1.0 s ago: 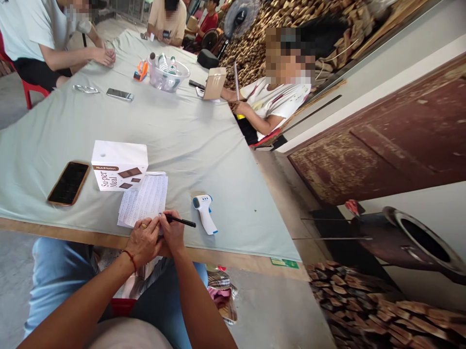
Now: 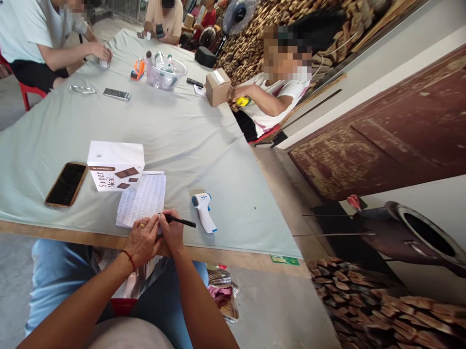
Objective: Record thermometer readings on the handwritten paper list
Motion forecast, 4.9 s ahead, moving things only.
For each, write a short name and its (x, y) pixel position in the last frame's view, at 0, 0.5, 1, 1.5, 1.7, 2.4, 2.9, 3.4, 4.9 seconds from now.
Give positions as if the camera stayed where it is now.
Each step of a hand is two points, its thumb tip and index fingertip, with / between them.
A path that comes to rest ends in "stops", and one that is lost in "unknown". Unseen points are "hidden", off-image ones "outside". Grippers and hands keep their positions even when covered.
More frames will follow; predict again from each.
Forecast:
black pen: (179, 221) (182, 221) (180, 221) (184, 221) (181, 220) (165, 208) (156, 204) stops
white and blue infrared thermometer: (204, 210) (204, 210) (204, 210) (204, 210) (204, 210) (204, 210) (201, 205) hidden (128, 196)
left hand: (159, 237)/(163, 220) (159, 236)/(162, 221) (159, 236)/(162, 220) (159, 236)/(162, 221) (159, 236)/(162, 220) (132, 223)/(132, 223) (112, 185)/(105, 169) (109, 181)/(106, 174) (104, 181)/(104, 171)
right hand: (163, 215)/(161, 217) (164, 214)/(163, 216) (163, 215)/(162, 217) (166, 214)/(165, 216) (165, 214)/(164, 217) (172, 209)/(168, 205) (190, 212)/(200, 202) unknown

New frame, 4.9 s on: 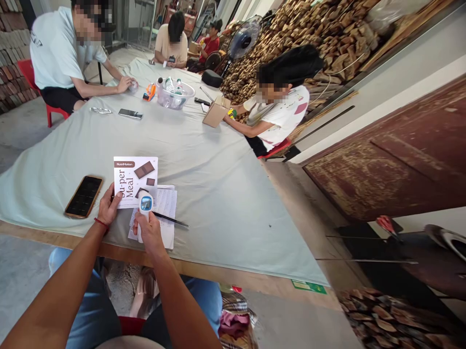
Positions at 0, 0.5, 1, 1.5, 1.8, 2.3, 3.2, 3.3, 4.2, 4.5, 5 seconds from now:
black pen: (170, 219) (170, 219) (170, 219) (170, 219) (170, 219) (185, 218) (186, 233) stops
white and blue infrared thermometer: (145, 208) (146, 209) (202, 217) (201, 215) (202, 216) (206, 223) stops
white Super Meal box: (135, 181) (135, 181) (116, 170) (126, 169) stops
left hand: (121, 193)/(120, 183) (122, 194)/(119, 182) (119, 190)/(100, 175) (121, 193)/(107, 184) (128, 211)/(124, 206) (156, 242)/(162, 240) (160, 244)/(167, 236) stops
right hand: (136, 213)/(138, 216) (138, 214)/(140, 218) (191, 221)/(192, 220) (199, 222)/(204, 216) (196, 221)/(198, 213) (182, 220)/(181, 222) (168, 228)/(168, 229) stops

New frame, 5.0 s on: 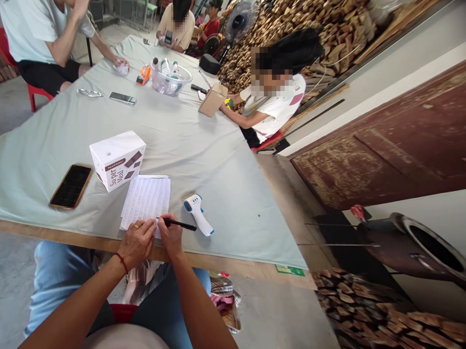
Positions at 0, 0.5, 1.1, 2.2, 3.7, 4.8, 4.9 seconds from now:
black pen: (180, 224) (179, 224) (181, 224) (157, 197) (160, 195) stops
white and blue infrared thermometer: (197, 213) (197, 213) (197, 213) (197, 213) (139, 215) (150, 218) (160, 221)
white Super Meal box: (117, 160) (117, 160) (117, 160) (115, 157) (130, 181) stops
left hand: (151, 235)/(158, 226) (151, 235)/(159, 226) (152, 235)/(159, 227) (116, 182)/(102, 168) (114, 198)/(109, 178) stops
right hand: (161, 219)/(160, 220) (162, 219)/(161, 221) (164, 219)/(161, 220) (166, 206)/(163, 201) (130, 217)/(128, 218) (140, 222)/(140, 225) (149, 223)/(148, 226)

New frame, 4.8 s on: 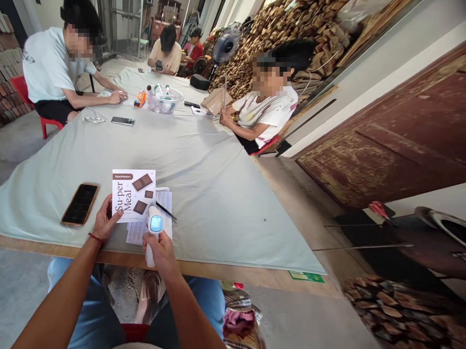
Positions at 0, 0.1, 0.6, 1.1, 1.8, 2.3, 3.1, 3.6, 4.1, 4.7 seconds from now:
black pen: (162, 207) (162, 207) (162, 207) (162, 207) (199, 215) (193, 237) (188, 236) (190, 237) (194, 243) (191, 241)
white and blue infrared thermometer: (154, 230) (163, 231) (209, 231) (204, 220) (209, 228) stops
white Super Meal box: (133, 195) (133, 195) (132, 192) (112, 182) (125, 184) stops
left hand: (122, 211)/(115, 194) (121, 210)/(115, 194) (120, 207)/(114, 191) (115, 204)/(96, 188) (154, 241)/(159, 236) (164, 248)/(170, 239) stops
right hand: (145, 234)/(145, 237) (153, 234)/(153, 238) (197, 230)/(195, 237) (201, 226)/(207, 217) (179, 220)/(180, 224) (171, 230)/(171, 231) (170, 231)/(168, 233) (172, 229)/(170, 230) (179, 229)/(179, 239) (175, 228)/(175, 238)

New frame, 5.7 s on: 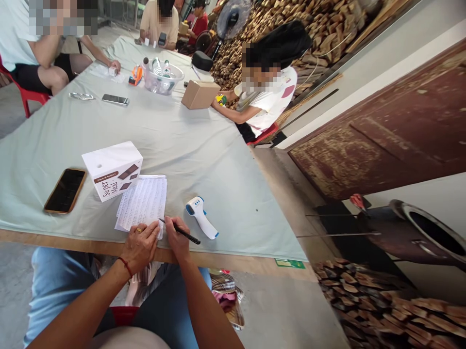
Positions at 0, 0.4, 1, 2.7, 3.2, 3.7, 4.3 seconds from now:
black pen: (182, 232) (181, 232) (182, 232) (156, 205) stops
white and blue infrared thermometer: (201, 216) (201, 216) (201, 216) (201, 216) (201, 216) (201, 216) (150, 207)
white Super Meal box: (113, 171) (113, 171) (113, 171) (116, 173) (122, 180) (120, 179) (117, 180)
left hand: (156, 238)/(161, 228) (156, 238)/(161, 228) (156, 238)/(162, 229) (112, 196)/(98, 183) (108, 196)/(104, 184) stops

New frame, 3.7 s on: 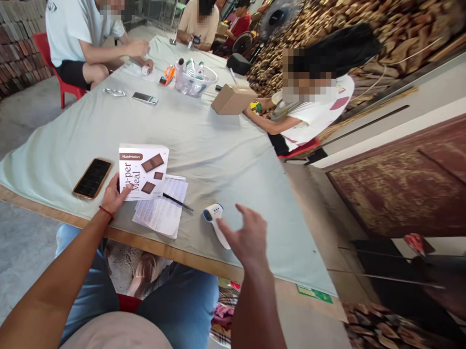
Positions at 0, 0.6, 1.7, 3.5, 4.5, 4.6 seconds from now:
black pen: (178, 202) (178, 202) (178, 202) (175, 198) (193, 226) (190, 226)
white and blue infrared thermometer: (218, 223) (170, 202) (149, 202) (215, 218) stops
white Super Meal box: (143, 172) (140, 172) (140, 172) (132, 159) stops
left hand: (131, 185)/(127, 175) (129, 185)/(124, 174) (129, 184)/(125, 175) (127, 182)/(111, 175) (157, 229)/(166, 228) (157, 229)/(166, 227)
right hand: (215, 218)/(228, 208) (164, 210)/(165, 216) (141, 203)/(140, 208) (192, 210)/(192, 204) (174, 219)/(174, 220) (174, 218)/(173, 222)

